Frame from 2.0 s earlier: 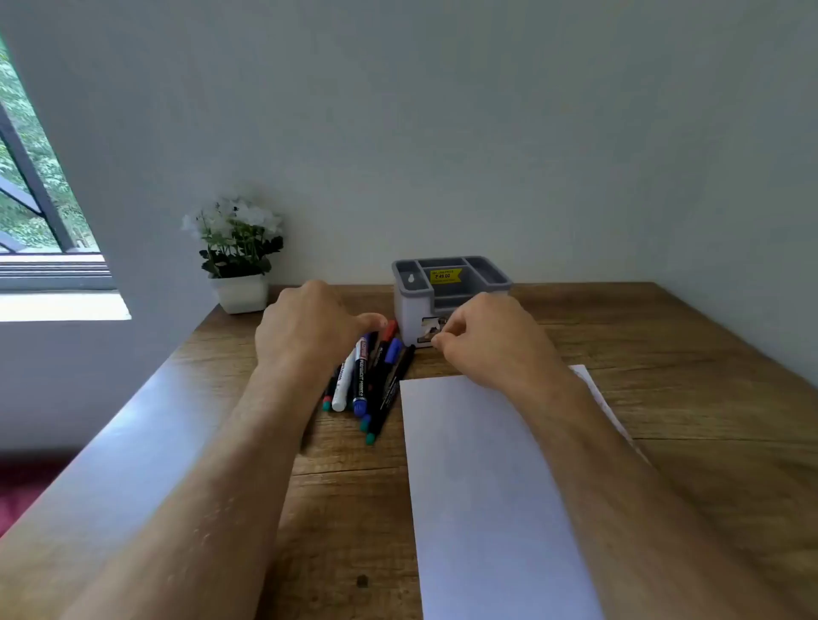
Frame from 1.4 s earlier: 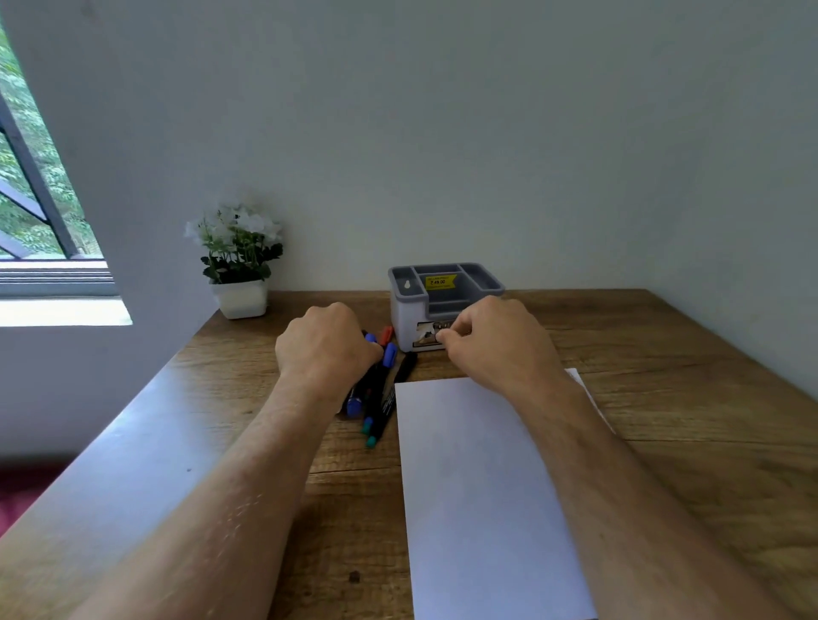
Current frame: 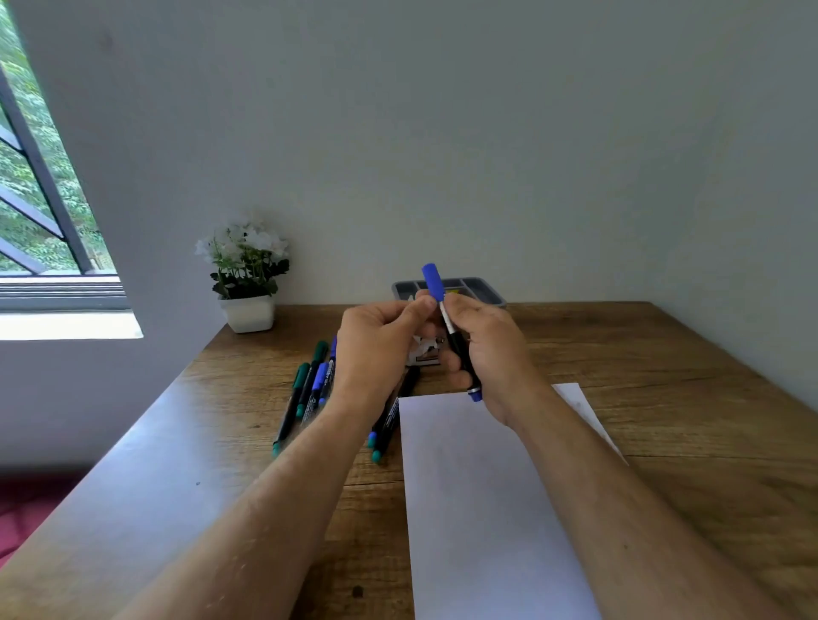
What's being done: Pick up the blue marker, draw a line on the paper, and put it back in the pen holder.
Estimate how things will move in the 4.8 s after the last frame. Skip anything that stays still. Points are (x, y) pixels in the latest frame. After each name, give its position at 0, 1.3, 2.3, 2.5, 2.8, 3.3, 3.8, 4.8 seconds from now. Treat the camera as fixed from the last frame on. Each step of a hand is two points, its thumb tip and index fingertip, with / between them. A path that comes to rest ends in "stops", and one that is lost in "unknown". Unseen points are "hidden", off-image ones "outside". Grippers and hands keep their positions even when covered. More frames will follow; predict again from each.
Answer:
thick blue marker with black and white barrel: (452, 332) (482, 306) (513, 328) (505, 365) (487, 380) (464, 383) (464, 386) (471, 381)
wide blue marker cap: (433, 281) (381, 277) hidden hidden hidden hidden hidden hidden
left hand: (425, 297)/(435, 314) (379, 276)/(388, 275) (451, 409)/(434, 401) (441, 403)/(435, 399) (426, 397)/(428, 388) (424, 397)/(426, 386) (428, 401)/(430, 389) (428, 403)/(429, 391)
right hand: (448, 298)/(421, 299) (474, 285)/(454, 319) (486, 303)/(471, 321) (471, 345)/(461, 362) (446, 385)/(453, 400) (426, 393)/(434, 405) (426, 399)/(437, 409) (433, 393)/(445, 403)

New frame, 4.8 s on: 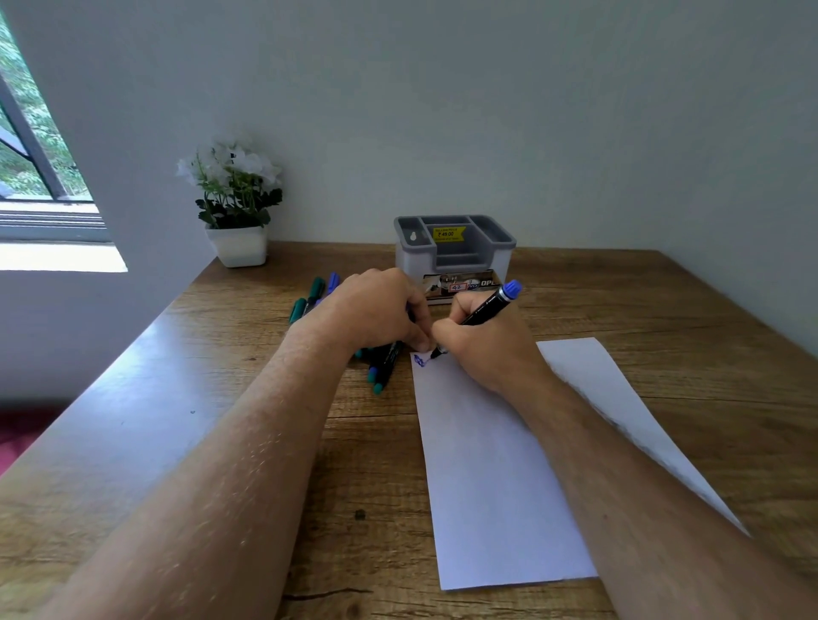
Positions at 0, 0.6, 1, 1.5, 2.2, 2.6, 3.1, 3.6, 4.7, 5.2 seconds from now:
thick blue marker with black and white barrel: (477, 318) (516, 279) (504, 270) (486, 262) (453, 282) (449, 268) (395, 172) (429, 187) (471, 216) (471, 216)
wide blue marker cap: hidden (400, 266) (416, 256) (429, 253) (418, 257) (416, 237) (373, 136) (424, 151) (483, 200) (483, 200)
left hand: (429, 341)/(431, 329) (400, 248)/(436, 240) (404, 247)/(417, 239) (423, 237)/(414, 230) (410, 241)/(412, 243) (445, 255)/(417, 217) (402, 156)/(370, 104) (436, 170)/(426, 127) (452, 253)/(407, 234) (434, 266)/(399, 259)
right hand: (436, 330)/(450, 339) (476, 262)/(486, 270) (495, 260)/(479, 253) (480, 254)/(488, 252) (454, 291)/(451, 280) (455, 275)/(455, 270) (477, 251)/(473, 269) (470, 253)/(468, 274) (470, 249)/(470, 277) (464, 253)/(465, 278)

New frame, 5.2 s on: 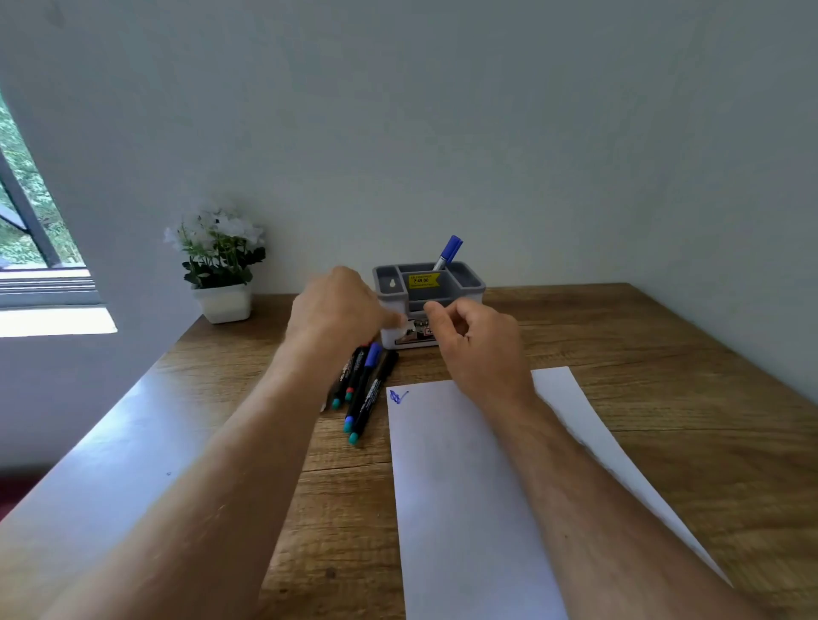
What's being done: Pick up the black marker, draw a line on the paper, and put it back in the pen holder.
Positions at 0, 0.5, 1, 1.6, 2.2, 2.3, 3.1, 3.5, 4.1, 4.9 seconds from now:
slim black marker with teal end: (373, 396) (373, 396) (372, 393) (423, 326) (442, 324) (443, 323) (458, 316) (465, 332) (470, 352) (449, 356)
slim black marker cap: (387, 363) (387, 363) (384, 347) (412, 267) (409, 296) (409, 296) (387, 272) (372, 284) hidden hidden
left hand: (405, 313)/(372, 309) (398, 363)/(360, 359) (393, 354)/(364, 357) (419, 287)/(423, 300) (398, 259)/(416, 286) (397, 260)/(415, 287) (375, 282)/(374, 275) (361, 288)/(385, 282) (402, 372)/(397, 357) (406, 391)/(402, 376)
right hand: (431, 301)/(435, 324) (433, 302)/(438, 329) (431, 303)/(438, 333) (415, 322)/(422, 290) (429, 308)/(419, 301) (428, 303)/(423, 298) (448, 292)/(435, 322) (454, 299)/(446, 277) (432, 331)/(417, 358) (407, 378)/(424, 386)

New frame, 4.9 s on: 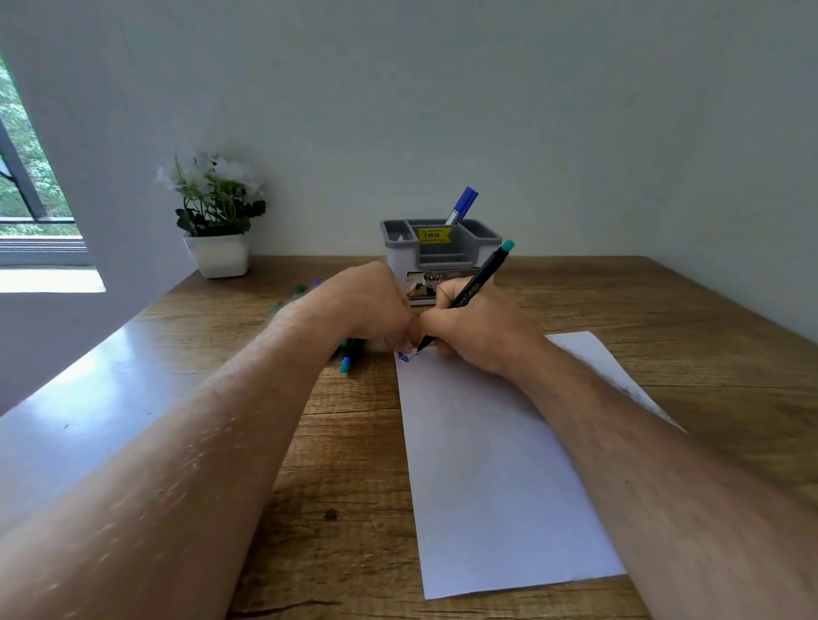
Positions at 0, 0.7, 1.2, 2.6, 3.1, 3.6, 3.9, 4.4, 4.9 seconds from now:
slim black marker with teal end: (467, 294) (471, 295) (471, 296) (500, 256) (485, 252) (469, 248) (445, 259) (438, 270) (421, 257)
slim black marker cap: hidden hidden hidden (398, 252) (406, 250) (411, 239) (388, 236) (395, 236) (384, 221)
left hand: (414, 343)/(410, 330) (414, 341)/(411, 328) (415, 341)/(411, 328) (385, 249)/(384, 214) (395, 246)/(393, 217) (397, 226)/(388, 223) (374, 222)/(367, 221) (378, 221)/(371, 214) (402, 239)/(373, 204)
right hand: (417, 325)/(436, 332) (420, 323)/(442, 331) (416, 331)/(445, 333) (457, 245)/(454, 244) (456, 241)/(447, 239) (470, 235)/(442, 231) (436, 256)/(431, 241) (421, 260)/(427, 263) (421, 260)/(425, 263)

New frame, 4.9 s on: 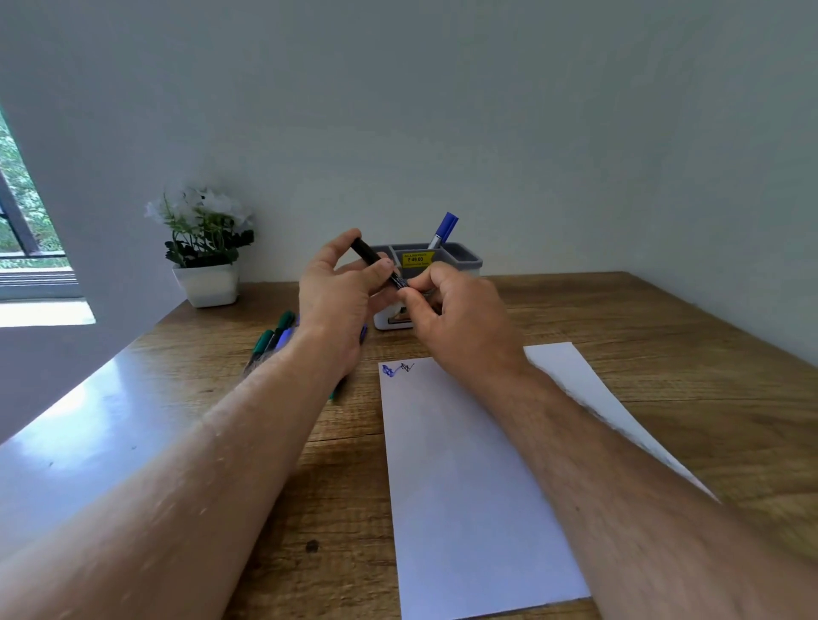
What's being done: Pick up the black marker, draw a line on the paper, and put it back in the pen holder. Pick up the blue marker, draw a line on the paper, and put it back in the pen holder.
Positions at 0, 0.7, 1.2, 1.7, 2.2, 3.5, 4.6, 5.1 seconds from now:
slim black marker with teal end: (401, 284) (339, 185) (383, 228) (381, 236) stops
slim blue marker with black barrel and teal end: (341, 380) (341, 380) (341, 380) (341, 380) (341, 380) (348, 384) (416, 270) (425, 271)
slim black marker cap: (364, 251) (315, 153) (373, 201) (380, 222) stops
slim blue marker cap: (363, 334) (363, 334) (363, 334) (363, 334) (363, 334) hidden (406, 243) (402, 249)
left hand: (383, 266)/(356, 233) (352, 187)/(304, 143) (382, 226)/(368, 184) (388, 241)/(351, 201) (379, 311)/(359, 298) (376, 321)/(359, 315) (387, 224)/(387, 216) (401, 227)/(399, 231)
right hand: (402, 286)/(407, 289) (430, 272)/(426, 284) (425, 274)/(421, 281) (423, 276)/(419, 283) (431, 280)/(426, 293) (421, 277)/(417, 286) (425, 262)/(418, 250) (417, 257)/(415, 259)

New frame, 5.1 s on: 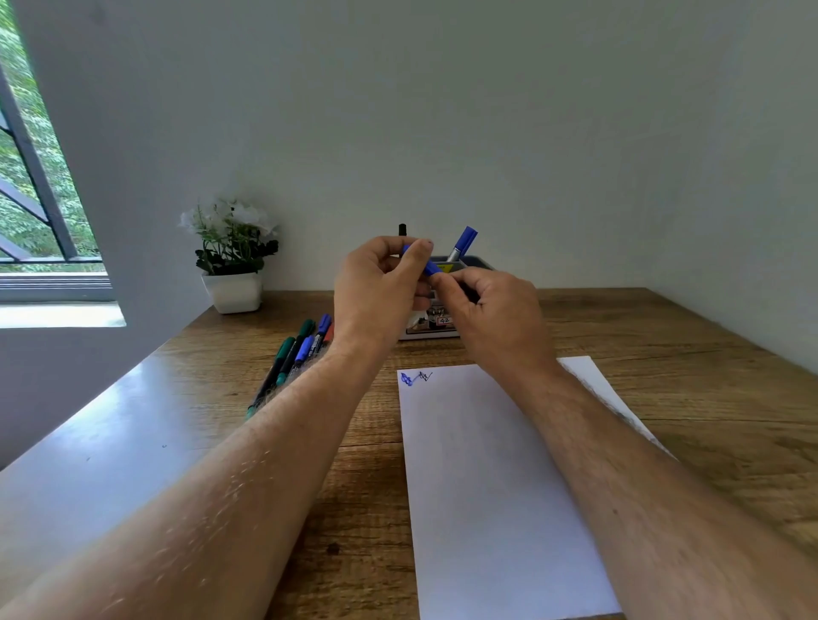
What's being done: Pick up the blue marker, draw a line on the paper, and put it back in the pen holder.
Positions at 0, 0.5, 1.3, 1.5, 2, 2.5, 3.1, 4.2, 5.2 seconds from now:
slim blue marker with black barrel and teal end: (459, 286) (463, 282) (474, 273) (486, 292) (498, 312) (485, 328) (480, 329) (487, 325) (511, 283)
slim blue marker cap: (424, 262) (423, 256) (400, 264) (403, 285) (409, 330) (407, 333) (413, 335) (414, 337) (416, 277)
left hand: (423, 241)/(421, 245) (415, 238)/(417, 239) (393, 268)/(424, 249) (414, 288)/(423, 286) (421, 356)/(420, 350) (421, 373)/(425, 366) (422, 372)/(417, 362) (421, 374)/(418, 364) (405, 277)/(414, 275)
right hand: (438, 270)/(436, 272) (438, 269)/(445, 291) (476, 275)/(456, 255) (490, 273)/(468, 245) (464, 298)/(446, 324) (441, 354)/(443, 362) (429, 363)/(455, 369) (442, 357)/(459, 363) (479, 275)/(462, 270)

